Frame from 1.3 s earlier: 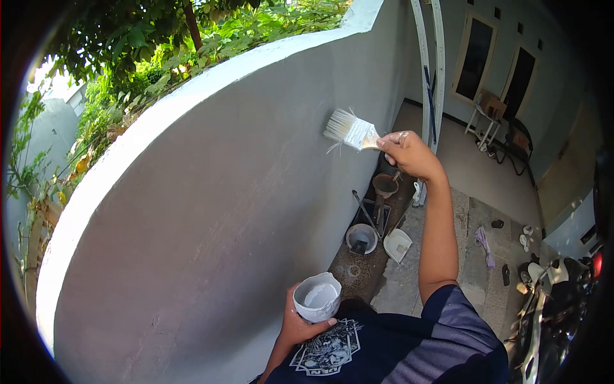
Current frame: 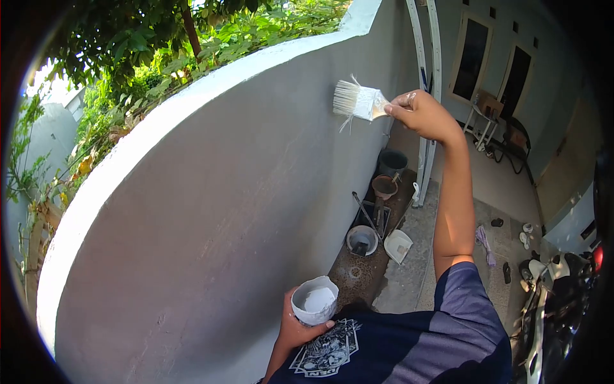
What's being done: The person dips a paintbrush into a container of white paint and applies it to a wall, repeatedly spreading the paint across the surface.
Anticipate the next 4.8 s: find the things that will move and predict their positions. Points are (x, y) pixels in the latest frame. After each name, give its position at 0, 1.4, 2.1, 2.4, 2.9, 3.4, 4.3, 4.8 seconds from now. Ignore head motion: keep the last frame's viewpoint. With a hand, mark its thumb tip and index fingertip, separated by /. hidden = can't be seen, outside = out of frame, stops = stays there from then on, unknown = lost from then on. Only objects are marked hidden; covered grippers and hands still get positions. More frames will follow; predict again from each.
wide paintbrush with orange-tipped wooden handle: (371, 104) (342, 116) (345, 34) (332, 122) (328, 54) (344, 148) (321, 106) (350, 158)
small white plastic paint container: (315, 301) (312, 290) (311, 289) (303, 290) (313, 291) (322, 288) (330, 302) (327, 305)
left hand: (335, 322)/(305, 286) (330, 313)/(302, 276) (330, 312)/(302, 275) (322, 312)/(293, 277) (329, 313)/(303, 277) (336, 310)/(312, 273) (348, 322)/(319, 288) (348, 324)/(316, 291)
right hand: (385, 108)/(392, 117) (356, 132)/(354, 130) (381, 53)/(361, 33) (365, 124)/(345, 115) (362, 72)/(346, 44) (373, 151)/(357, 142) (335, 141)/(328, 112) (368, 166)/(357, 156)

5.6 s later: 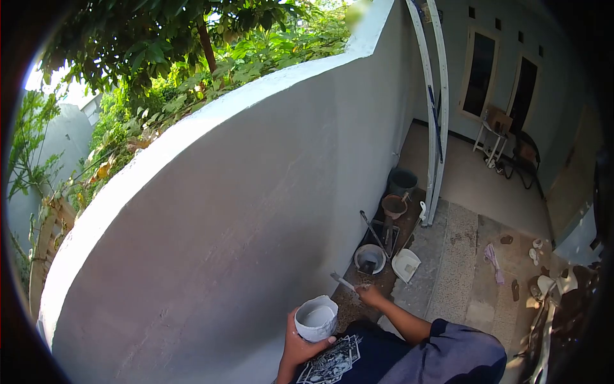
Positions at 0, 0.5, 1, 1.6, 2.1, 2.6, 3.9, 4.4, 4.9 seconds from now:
wide paintbrush with orange-tipped wooden handle: (345, 283) (348, 246) (339, 187) (345, 139) (352, 186) (339, 178) (361, 134) (339, 194) (343, 199)
small white plastic paint container: (316, 319) (336, 308) (347, 279) (368, 267) (373, 261) (377, 260) hidden (333, 266) (332, 268)
left hand: (335, 338)/(306, 307) (353, 327)/(323, 294) (374, 289)/(332, 272) (395, 270)/(353, 261) (398, 266)/(357, 257) (400, 267)/(361, 257) unknown
right hand: (354, 289)/(356, 291) (353, 251)/(351, 256) (348, 195)/(345, 205) (359, 151)/(351, 161) (366, 197)/(363, 203) (353, 188)/(351, 194) (378, 145)/(370, 141) (362, 205)/(346, 196) (364, 211)/(350, 199)

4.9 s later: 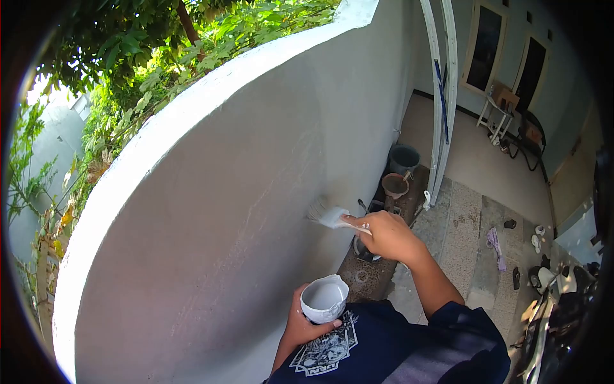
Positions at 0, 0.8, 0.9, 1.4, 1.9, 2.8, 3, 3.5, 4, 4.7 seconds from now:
wide paintbrush with orange-tipped wooden handle: (337, 219) (339, 244) (344, 241) (391, 203) (444, 217) (504, 186) (499, 191) (483, 198) (480, 191) (484, 192)
small white plastic paint container: (324, 300) (328, 306) (328, 307) (355, 288) (403, 247) (437, 213) (438, 214) (439, 211) (438, 205) (441, 205)
right hand: (363, 234)/(346, 219) (358, 252)/(346, 238) (363, 246)/(349, 236) (409, 221)/(408, 205) (456, 211)/(456, 206) (518, 197)/(519, 178) (509, 201)/(509, 185) (494, 222)/(492, 208) (495, 214)/(498, 208) (502, 213)/(501, 207)

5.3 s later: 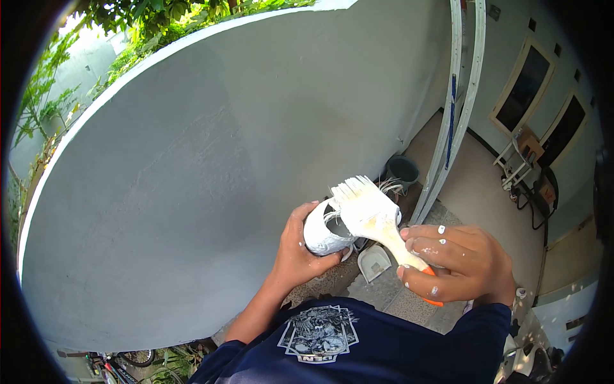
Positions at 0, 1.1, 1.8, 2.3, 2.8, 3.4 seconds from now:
wide paintbrush with orange-tipped wooden handle: (379, 224) (277, 184) (251, 178) (226, 161) (182, 139) (253, 223)
small white plastic paint container: (330, 228) (240, 266) (225, 265) (222, 259) (229, 261) (219, 261)
left hand: (342, 249)/(316, 204) (258, 285)/(227, 255) (236, 286)/(215, 252) (234, 282)/(214, 245) (239, 282)/(220, 248) (231, 286)/(211, 247)
right hand: (406, 280)/(407, 273) (288, 214)/(291, 189) (265, 202)/(261, 184) (243, 187)/(238, 168) (205, 168)/(196, 139) (264, 229)/(259, 216)

